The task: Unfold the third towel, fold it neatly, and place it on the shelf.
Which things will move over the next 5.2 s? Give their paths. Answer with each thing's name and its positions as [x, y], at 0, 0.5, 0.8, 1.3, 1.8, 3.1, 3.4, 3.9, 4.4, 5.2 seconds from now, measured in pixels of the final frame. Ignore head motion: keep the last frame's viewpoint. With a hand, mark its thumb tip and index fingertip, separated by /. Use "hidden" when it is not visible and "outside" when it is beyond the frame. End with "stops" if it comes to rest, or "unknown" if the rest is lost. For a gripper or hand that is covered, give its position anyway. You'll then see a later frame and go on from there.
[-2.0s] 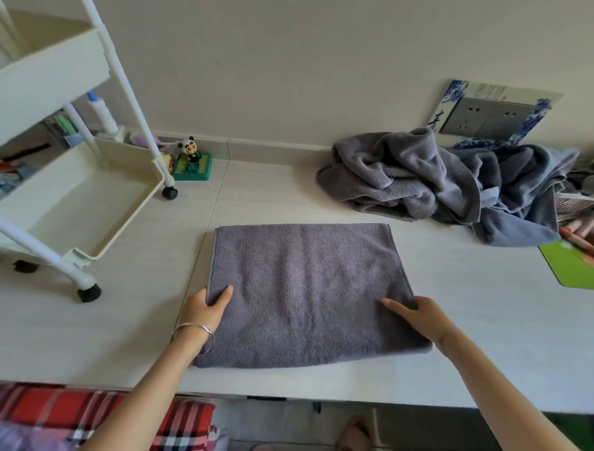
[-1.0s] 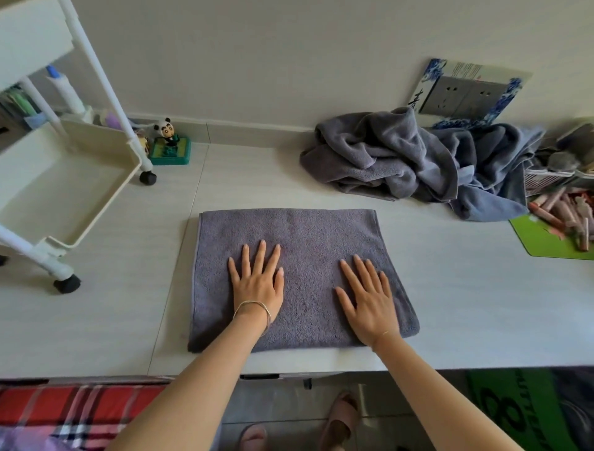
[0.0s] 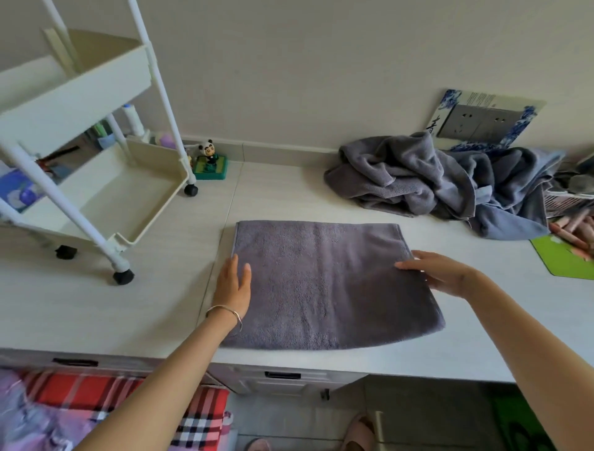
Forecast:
gray-purple towel: [323, 284] [286, 282] [278, 281] [276, 282] [273, 280] [294, 279] [296, 279] [295, 279] stops
left hand: [246, 266]/[235, 252] [222, 251]/[236, 256] [215, 251]/[236, 253] [261, 263]/[263, 239] [260, 264]/[266, 251] [267, 253]/[266, 230] [255, 254]/[229, 234] [251, 290]/[236, 298] [241, 290]/[234, 294] [255, 279]/[222, 249]
right hand: [393, 267]/[389, 260] [277, 256]/[288, 222] [243, 276]/[254, 242] [286, 247]/[295, 230] [278, 267]/[282, 257] [309, 250]/[318, 231] [343, 262]/[365, 250] [345, 284]/[355, 289] [344, 291]/[358, 300] [344, 277]/[370, 265]

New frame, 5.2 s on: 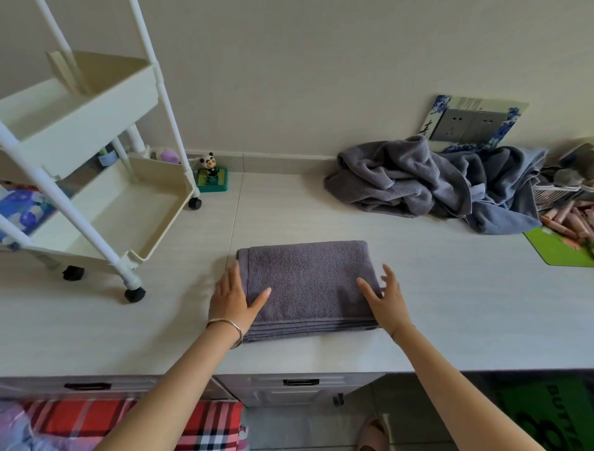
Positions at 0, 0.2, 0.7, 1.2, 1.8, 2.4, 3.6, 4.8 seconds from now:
gray-purple towel: [307, 288] [308, 288] [296, 223] [180, 80] [85, 87] [40, 91] [25, 118] [80, 77]
left hand: [270, 287]/[234, 260] [260, 284]/[228, 279] [244, 212]/[238, 223] [77, 23]/[85, 47] [32, 4]/outside outside [39, 63]/[17, 90] [154, 116]/[80, 81]
right hand: [357, 279]/[380, 266] [359, 273]/[378, 279] [331, 207]/[338, 206] outside outside outside [50, 28]/[58, 48] [179, 106]/[145, 60]

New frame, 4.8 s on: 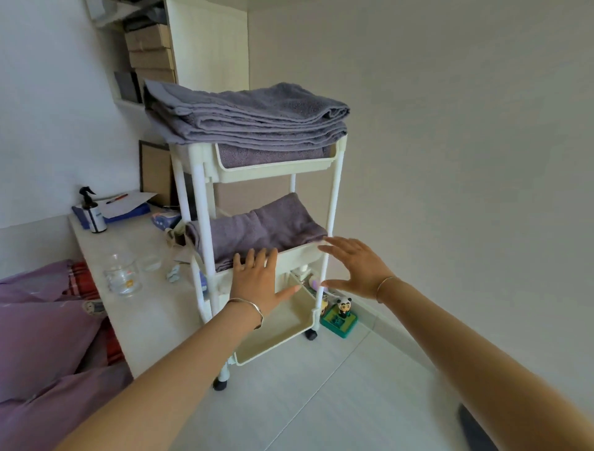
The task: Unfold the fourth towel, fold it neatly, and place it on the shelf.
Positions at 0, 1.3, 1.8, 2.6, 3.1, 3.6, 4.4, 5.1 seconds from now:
gray-purple towel: [473, 430] [473, 430] [473, 430] outside outside outside hidden hidden
left hand: [299, 282]/[274, 245] outside outside outside outside outside outside outside
right hand: [322, 280]/[319, 242] outside outside outside outside outside unknown

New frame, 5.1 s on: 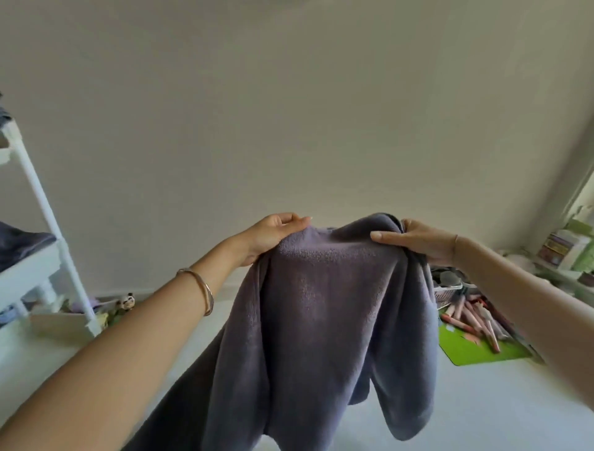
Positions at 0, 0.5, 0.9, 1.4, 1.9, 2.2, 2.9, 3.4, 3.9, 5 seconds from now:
gray-purple towel: [316, 335] [343, 374] [361, 382] [401, 352] [392, 386] [387, 399] [388, 397] [381, 395] [363, 394] [331, 412]
left hand: [311, 220]/[305, 231] [337, 309]/[334, 315] [396, 300]/[399, 321] [420, 282]/[423, 298] [428, 320]/[424, 311] [432, 337]/[417, 334] [436, 347]/[427, 331] [441, 371]/[433, 356] [365, 386]/[353, 366] outside
right hand: [371, 237]/[368, 244] [396, 317]/[412, 325] [403, 324]/[406, 334] [474, 317]/[443, 323] [452, 342]/[457, 337] [459, 366]/[468, 373] [497, 372]/[508, 374] [465, 387]/[460, 367] [399, 369]/[388, 356] outside

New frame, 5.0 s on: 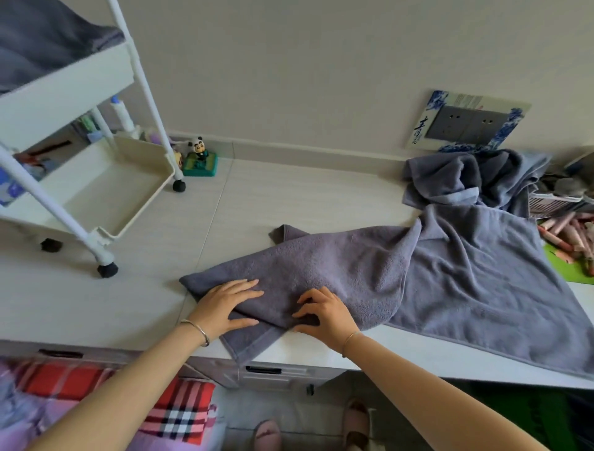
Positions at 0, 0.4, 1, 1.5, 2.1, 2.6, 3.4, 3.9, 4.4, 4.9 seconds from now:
gray-purple towel: [394, 279] [385, 269] [363, 250] [366, 260] [333, 245] [361, 244] [370, 269] [377, 273] [365, 271] [377, 282]
left hand: [260, 319]/[264, 291] [242, 274]/[232, 277] [251, 279]/[249, 264] [247, 309]/[236, 301] [186, 164]/[192, 171] [279, 239]/[282, 228] [354, 249]/[331, 248] [391, 261]/[378, 254] [429, 249]/[423, 227] [456, 275]/[440, 259]
right hand: [293, 327]/[295, 317] [308, 253]/[313, 259] [276, 259]/[276, 255] [284, 294]/[286, 290] [258, 125]/[258, 120] [310, 231]/[309, 231] [387, 265]/[383, 252] [449, 294]/[445, 272] [488, 282]/[492, 266] [541, 256]/[546, 263]

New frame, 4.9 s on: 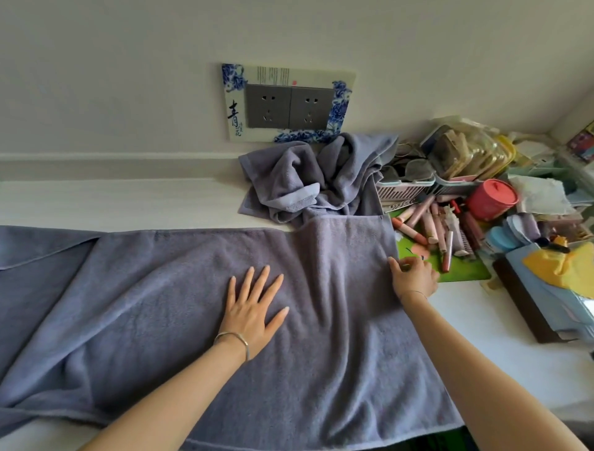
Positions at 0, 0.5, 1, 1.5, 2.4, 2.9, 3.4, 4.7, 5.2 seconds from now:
gray-purple towel: [186, 330] [240, 317] [237, 320] [200, 333] [86, 343] outside outside [109, 361] [136, 360]
left hand: [284, 304]/[276, 280] [343, 298]/[330, 277] [335, 296]/[328, 264] [146, 315]/[145, 279] outside outside outside [66, 367]/[67, 329] [199, 360]/[214, 304]
right hand: [392, 258]/[401, 264] [465, 241]/[474, 241] [365, 293]/[368, 266] [216, 292]/[227, 262] outside outside outside [150, 378]/[180, 329] [308, 337]/[319, 308]

